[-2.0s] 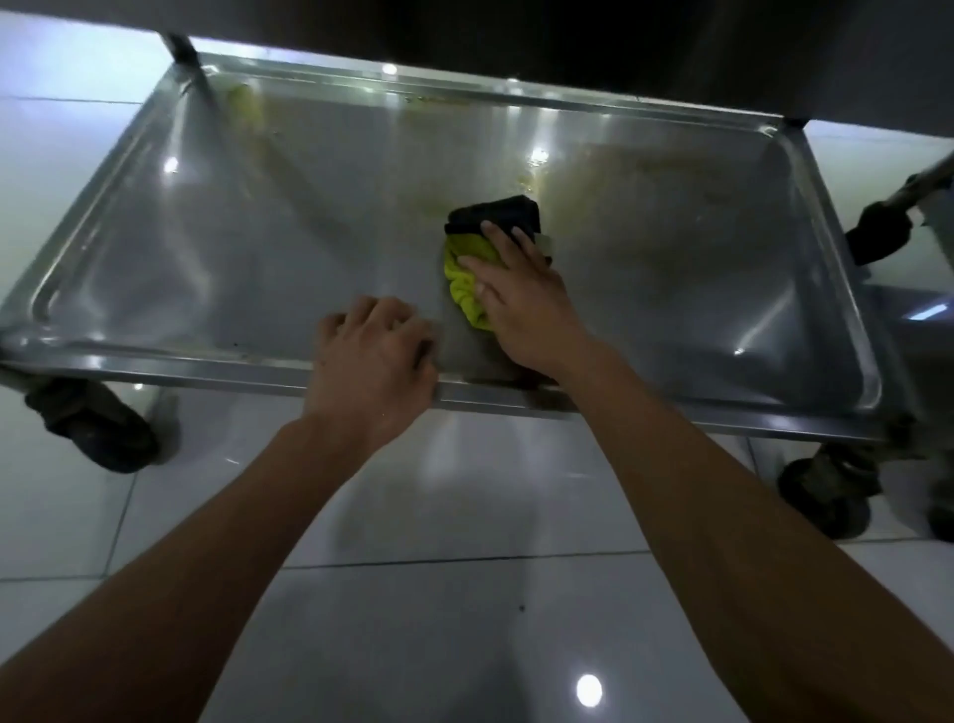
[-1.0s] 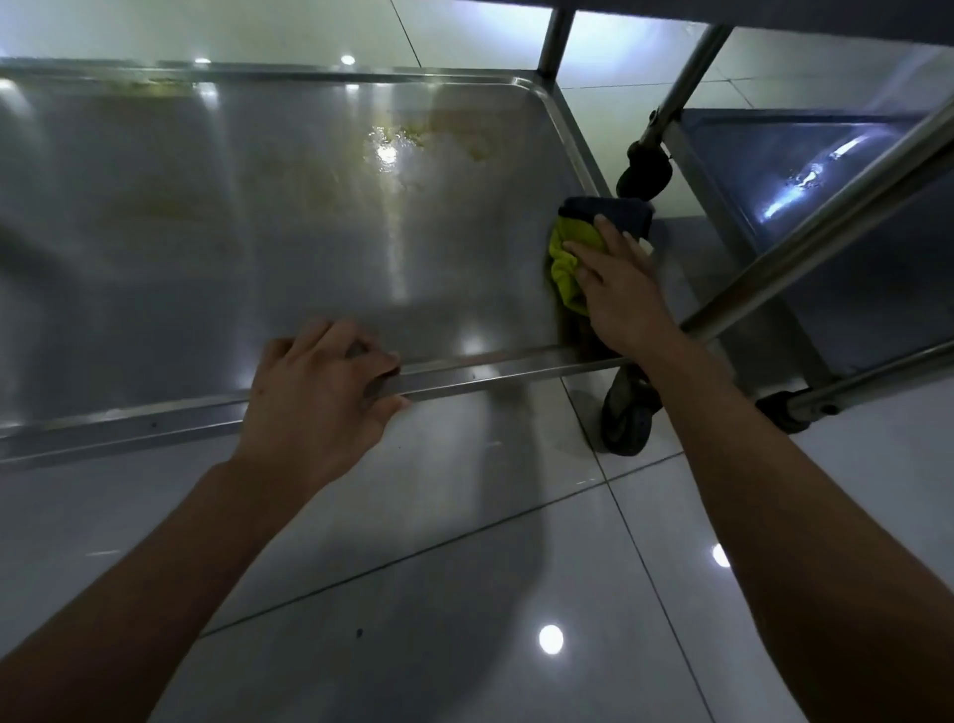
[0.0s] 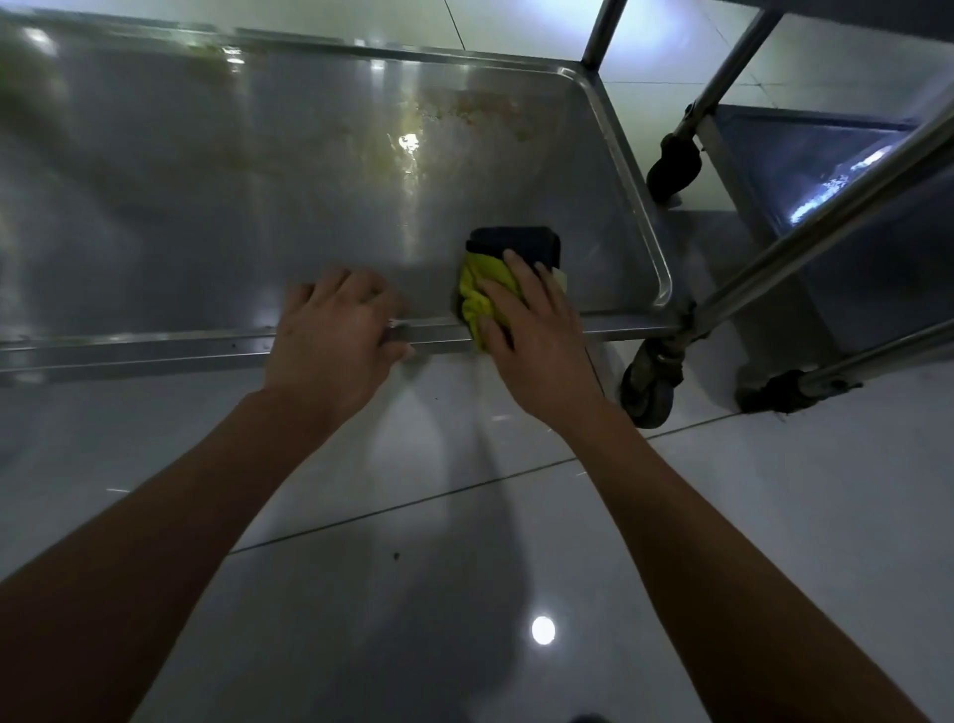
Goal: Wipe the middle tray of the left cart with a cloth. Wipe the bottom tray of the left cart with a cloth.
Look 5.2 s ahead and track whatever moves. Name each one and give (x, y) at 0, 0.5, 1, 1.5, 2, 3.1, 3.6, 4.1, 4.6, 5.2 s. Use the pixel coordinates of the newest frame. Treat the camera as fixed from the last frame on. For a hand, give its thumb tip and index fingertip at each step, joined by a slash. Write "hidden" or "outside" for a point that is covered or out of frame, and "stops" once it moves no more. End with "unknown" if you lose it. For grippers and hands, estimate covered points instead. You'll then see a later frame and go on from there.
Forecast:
yellow-green and dark gray cloth: (505, 276) (541, 257) (342, 268) (29, 288) outside hidden hidden hidden hidden hidden
left hand: (403, 350)/(395, 307) (424, 318)/(406, 281) (259, 334)/(259, 311) outside unknown
right hand: (487, 316)/(485, 279) (512, 305)/(518, 270) (355, 353)/(314, 294) (79, 346)/(6, 295) outside unknown

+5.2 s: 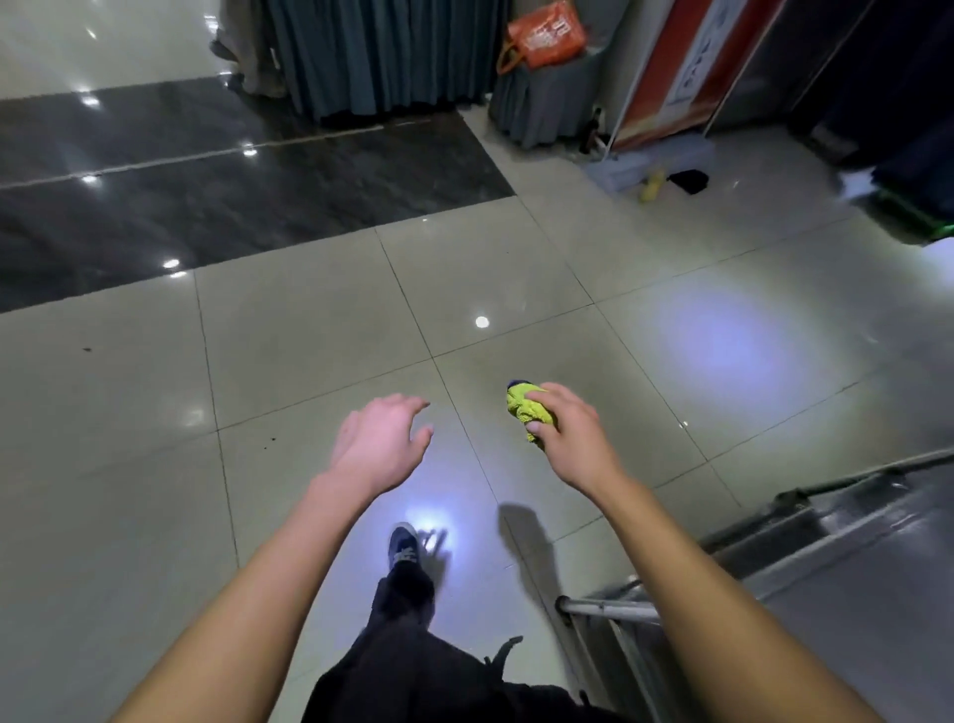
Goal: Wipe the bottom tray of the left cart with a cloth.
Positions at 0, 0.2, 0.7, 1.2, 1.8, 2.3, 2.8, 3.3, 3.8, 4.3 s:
yellow-green and dark gray cloth: (528, 407) (569, 358) (685, 329) (813, 351) (819, 371) (784, 328) (789, 334) (775, 398) (755, 448) (762, 485)
left hand: (426, 422)/(423, 401) (477, 349)/(479, 330) (621, 301)/(626, 292) (755, 319)/(760, 320) (818, 329)/(823, 344) (800, 295)/(806, 315) (821, 305)/(821, 324) (799, 382)/(799, 397) (770, 432)/(772, 446) (774, 468)/(780, 484)
right hand: (536, 427)/(525, 401) (568, 373)/(567, 349) (685, 345)/(683, 331) (804, 363)/(807, 344) (804, 368)/(821, 366) (773, 321)/(791, 331) (776, 323)/(795, 336) (765, 390)/(782, 402) (747, 442)/(758, 451) (756, 480)/(768, 491)

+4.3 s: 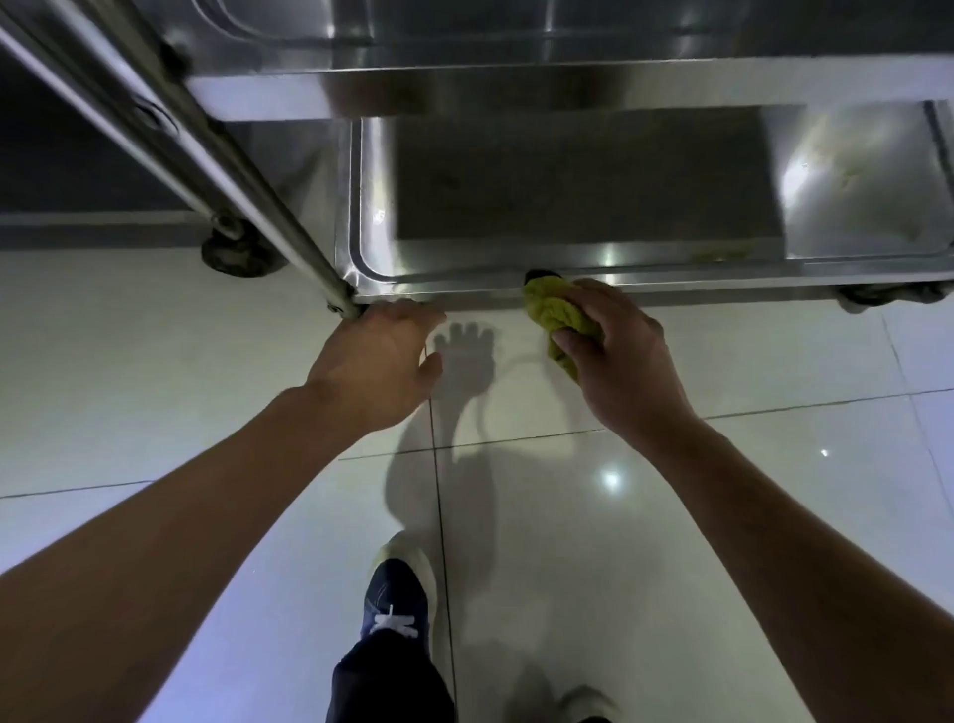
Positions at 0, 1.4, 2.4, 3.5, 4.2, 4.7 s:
yellow-green and dark gray cloth: (558, 309) (460, 232) (518, 229) (684, 235) (441, 211) (373, 225)
left hand: (434, 352)/(439, 313) (397, 332)/(396, 300) (449, 332)/(449, 292) (518, 333)/(514, 298) (419, 307)/(409, 300) (390, 325)/(383, 314)
right hand: (562, 329)/(551, 288) (449, 255)/(449, 214) (517, 258)/(512, 211) (662, 255)/(661, 221) (437, 234)/(419, 205) (370, 242)/(355, 216)

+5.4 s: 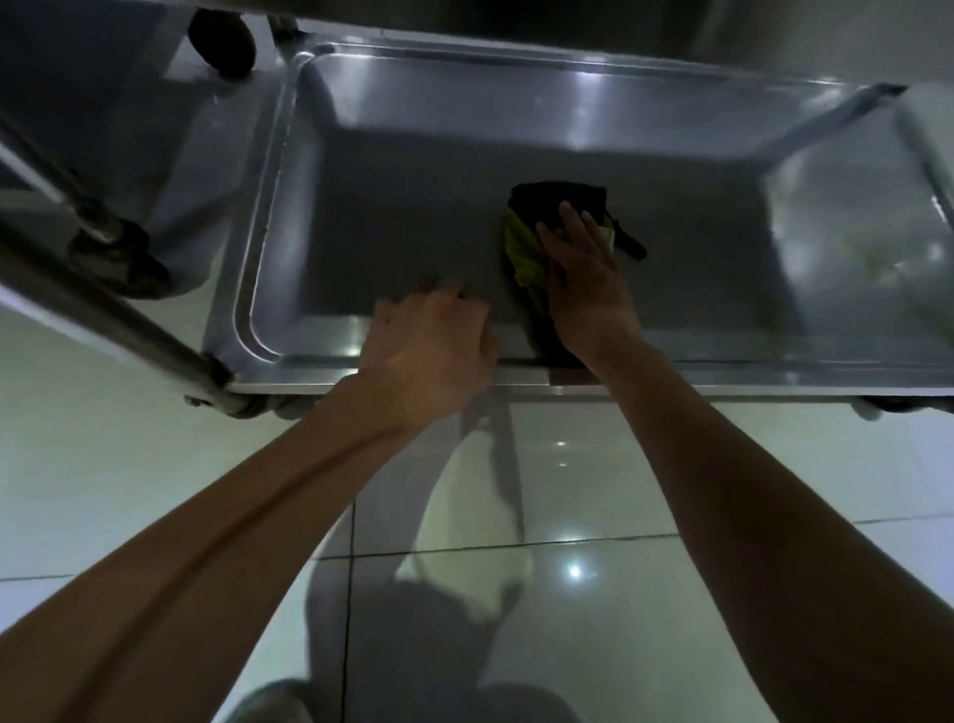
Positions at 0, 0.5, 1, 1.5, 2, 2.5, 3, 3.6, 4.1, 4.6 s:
yellow-green and dark gray cloth: (553, 234) (710, 240) (526, 196) (304, 186) (575, 193) (650, 315) (596, 301) (599, 293) (629, 295) (652, 307)
left hand: (487, 326)/(473, 321) (481, 342)/(491, 307) (392, 341)/(393, 306) (387, 348)/(391, 291) (398, 346)/(390, 303) (483, 397)/(514, 360) (435, 351)/(449, 333) (484, 369)/(502, 334) (514, 394)/(527, 358) (609, 425)/(595, 371)
right hand: (549, 265)/(543, 222) (686, 263)/(685, 230) (503, 226)/(497, 195) (309, 215)/(278, 194) (568, 219)/(555, 191) (643, 358)/(624, 322) (574, 342)/(560, 308) (583, 322)/(569, 280) (608, 344)/(581, 299) (637, 348)/(616, 285)

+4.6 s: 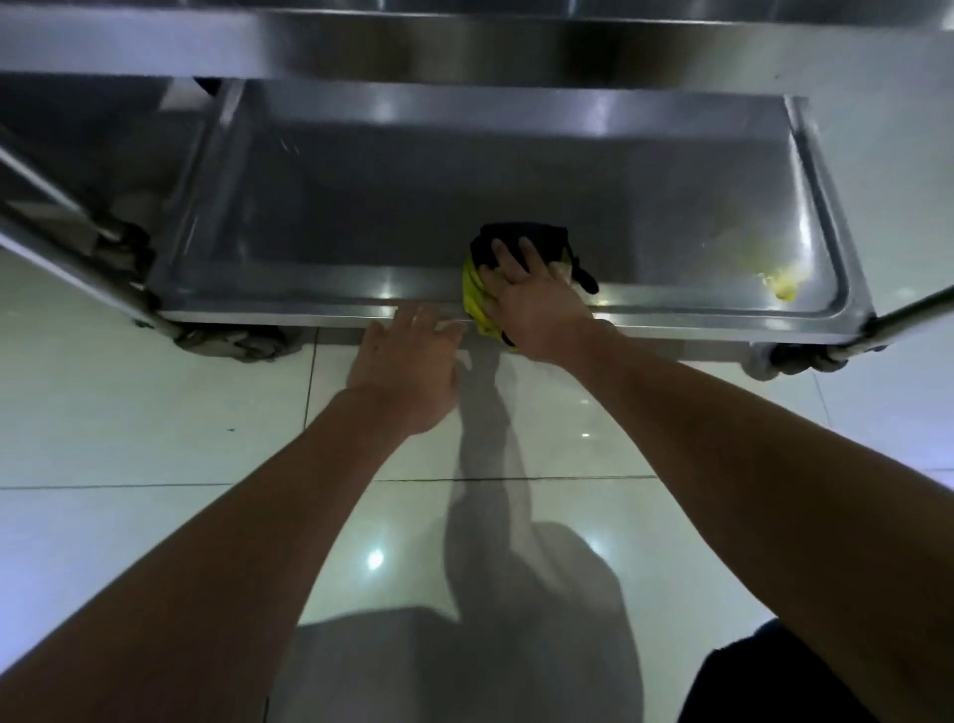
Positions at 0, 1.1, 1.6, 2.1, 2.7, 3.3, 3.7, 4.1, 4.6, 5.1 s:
yellow-green and dark gray cloth: (514, 274) (743, 265) (852, 273) (677, 227) (573, 209) (791, 222) (859, 221) (736, 199) (518, 182) (676, 169)
left hand: (452, 364)/(452, 325) (589, 368)/(578, 314) (654, 315)/(625, 292) (545, 299)/(528, 288) (541, 304)/(527, 298) (696, 290)/(684, 281) (692, 297)/(686, 290) (591, 270)/(585, 248) (532, 290)/(528, 270) (681, 294)/(656, 278)
right hand: (501, 309)/(485, 257) (726, 291)/(709, 261) (825, 290)/(820, 261) (646, 252)/(652, 214) (556, 228)/(548, 196) (772, 245)/(766, 207) (831, 245)/(833, 210) (709, 227)/(708, 190) (516, 217)/(493, 189) (670, 189)/(655, 164)

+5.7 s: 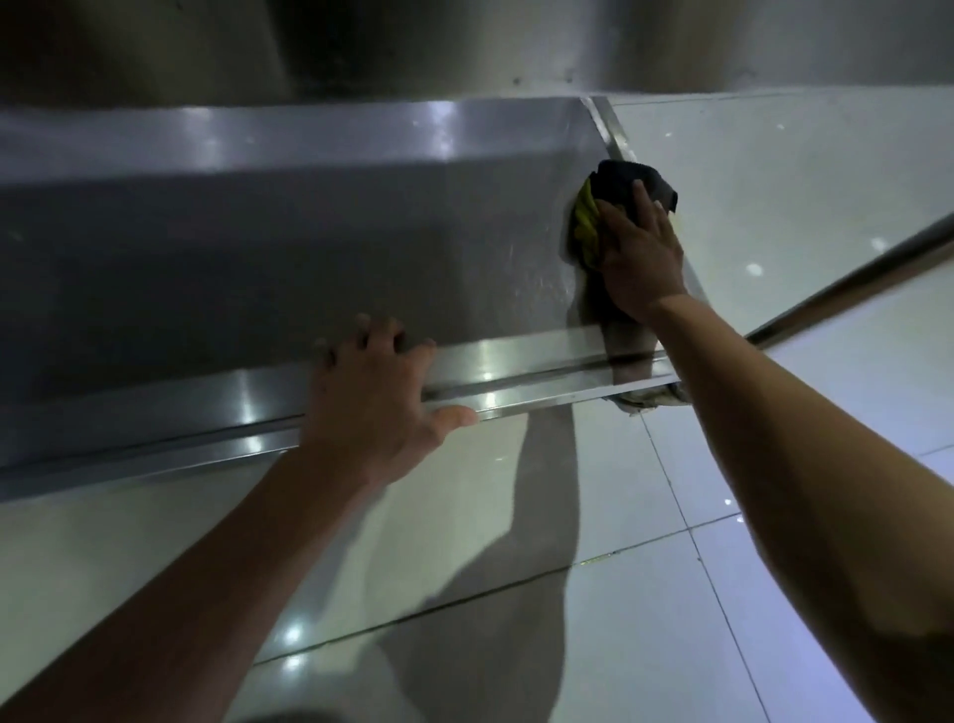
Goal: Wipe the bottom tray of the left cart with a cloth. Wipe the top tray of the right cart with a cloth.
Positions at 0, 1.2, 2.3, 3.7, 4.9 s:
yellow-green and dark gray cloth: (619, 209) (438, 374) hidden hidden hidden
left hand: (478, 413)/(431, 352) (358, 451)/(352, 356) unknown
right hand: (608, 245)/(599, 204) (422, 450)/(408, 388) unknown

